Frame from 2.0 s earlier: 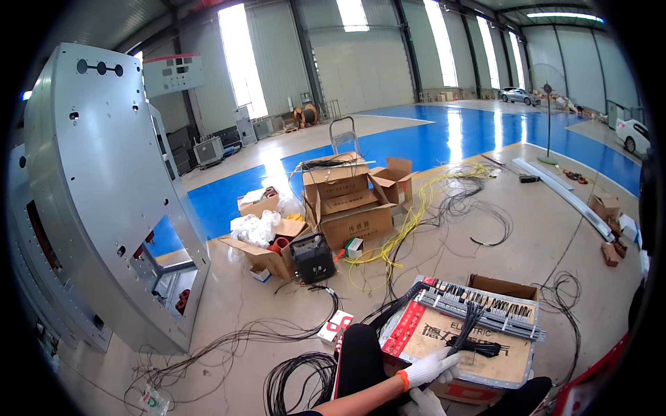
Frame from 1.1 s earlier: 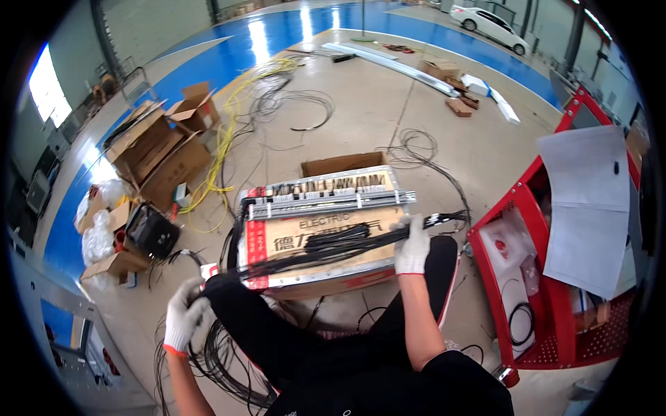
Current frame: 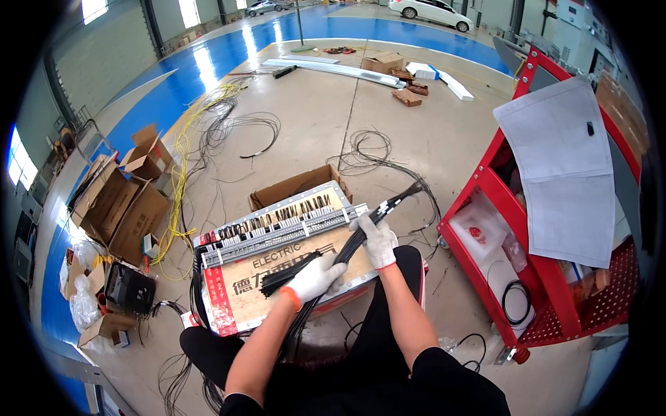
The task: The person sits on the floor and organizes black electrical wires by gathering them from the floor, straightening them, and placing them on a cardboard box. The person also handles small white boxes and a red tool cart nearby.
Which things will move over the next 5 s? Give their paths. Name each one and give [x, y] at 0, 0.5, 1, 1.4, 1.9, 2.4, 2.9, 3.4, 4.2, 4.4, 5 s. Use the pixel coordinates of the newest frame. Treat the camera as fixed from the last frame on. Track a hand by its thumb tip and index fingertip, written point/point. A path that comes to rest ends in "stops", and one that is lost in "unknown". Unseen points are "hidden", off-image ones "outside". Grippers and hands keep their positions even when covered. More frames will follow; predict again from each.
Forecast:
thick bundle of black wires: [335, 262] [327, 310] [310, 293] [275, 288] [284, 261] [270, 256] [268, 255] [274, 258] [278, 251] stops
left hand: [344, 269]/[340, 265] [332, 279]/[347, 286] [312, 301]/[315, 311] [229, 328]/[239, 326] [222, 290]/[222, 280] [208, 283]/[201, 278] [207, 287]/[201, 281] [206, 287]/[199, 280] [200, 284]/[194, 278] [196, 286]/[189, 278] [193, 281]/[188, 278]
right hand: [360, 216]/[355, 224] [359, 220]/[357, 216] [343, 234]/[351, 234] [333, 238]/[330, 239] [338, 231]/[339, 237] [322, 233]/[324, 241] [340, 223]/[329, 234] [356, 223]/[361, 239] [366, 209]/[368, 226] stops

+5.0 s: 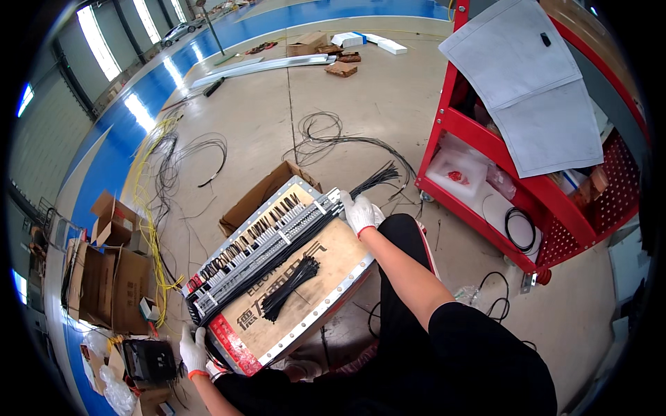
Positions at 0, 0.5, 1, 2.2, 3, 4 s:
thick bundle of black wires: [268, 267] [267, 269] [259, 278] [259, 277] [255, 341] [248, 389]
left hand: [200, 330]/[194, 329] [195, 330]/[192, 328] [196, 335]/[192, 337] [212, 324]/[207, 315] [223, 386]/[211, 390] [261, 397]/[245, 388]
right hand: [341, 192]/[349, 208] [340, 196]/[348, 212] [332, 201]/[343, 213] [345, 188]/[353, 203] [445, 237]/[440, 252] [256, 383]/[237, 371]

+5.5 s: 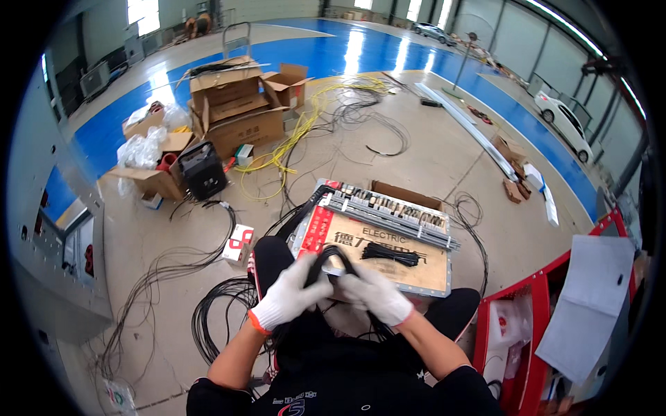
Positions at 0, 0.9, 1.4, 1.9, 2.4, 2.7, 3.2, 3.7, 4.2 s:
thick bundle of black wires: [333, 253] [311, 370] [295, 292] [309, 261] [336, 286] [379, 228] [384, 240] [358, 229] [358, 229]
left hand: [328, 286]/[323, 270] [109, 409]/[111, 408] unknown
right hand: [349, 277]/[350, 283] [467, 219]/[461, 223] [351, 253]/[353, 261] [323, 277]/[322, 274] [405, 333]/[404, 325] [446, 260]/[449, 250] [448, 262]/[455, 250] [356, 263]/[353, 256] [323, 263]/[317, 256]

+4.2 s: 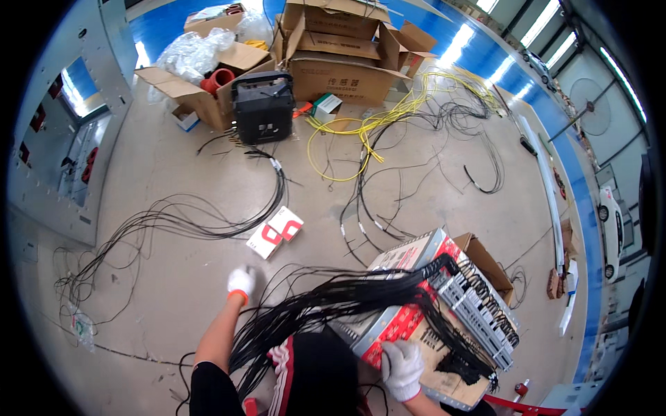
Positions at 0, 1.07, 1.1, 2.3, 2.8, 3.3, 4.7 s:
thin bunch of black wires with white labels: hidden [204, 274] [204, 274] [209, 239] [246, 229] [260, 235] [234, 235]
loose bunch of long black wires: [166, 215] [148, 268] [149, 268] [155, 260] [182, 244] [188, 244] [178, 237]
left hand: [253, 270]/[249, 269] [189, 311]/[188, 308] [189, 304]/[188, 301] [220, 255]/[219, 245] [252, 240]/[251, 231] [261, 243]/[262, 232] [249, 232]/[246, 224]

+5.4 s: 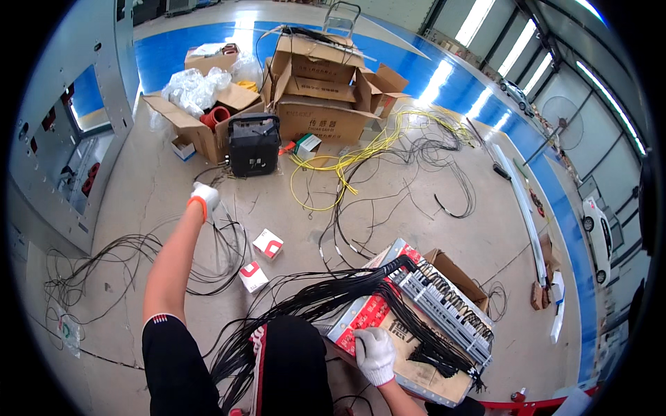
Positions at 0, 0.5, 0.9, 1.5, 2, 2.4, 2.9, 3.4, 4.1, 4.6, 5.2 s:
thin bunch of black wires with white labels: [208, 208] [306, 277] [499, 402] outside outside [449, 415] [427, 406] [432, 411] hidden hidden [427, 405]
left hand: [211, 192]/[204, 177] [328, 342]/[471, 184] [496, 403]/[515, 357] outside outside/[427, 413] outside outside/[416, 404] outside outside [334, 406]/[325, 399] [278, 383]/[266, 376]
right hand: [359, 340]/[357, 334] [373, 348]/[374, 335] outside [454, 411]/[445, 403] outside [469, 412]/[454, 407] [440, 408]/[425, 405] [449, 403]/[442, 393] outside outside outside/[449, 402]

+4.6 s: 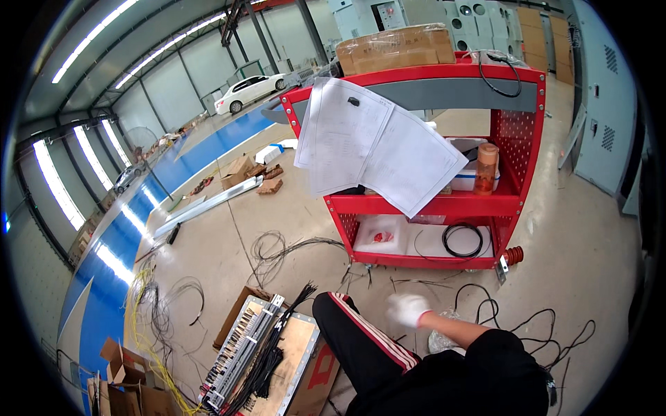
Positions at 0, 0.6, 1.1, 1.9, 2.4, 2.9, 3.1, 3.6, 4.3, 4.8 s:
thin bunch of black wires with white labels: hidden [276, 401] outside outside [288, 413] [306, 409] [301, 394] [299, 355] outside outside
left hand: outside outside outside outside [303, 414]/[313, 415] outside outside outside outside outside
right hand: [393, 308]/[399, 308] [285, 399]/[265, 390] outside/[298, 406] [271, 414]/[282, 412] [304, 406]/[304, 400] [312, 397]/[310, 392] [312, 364]/[309, 361] [317, 322]/[308, 320] outside outside

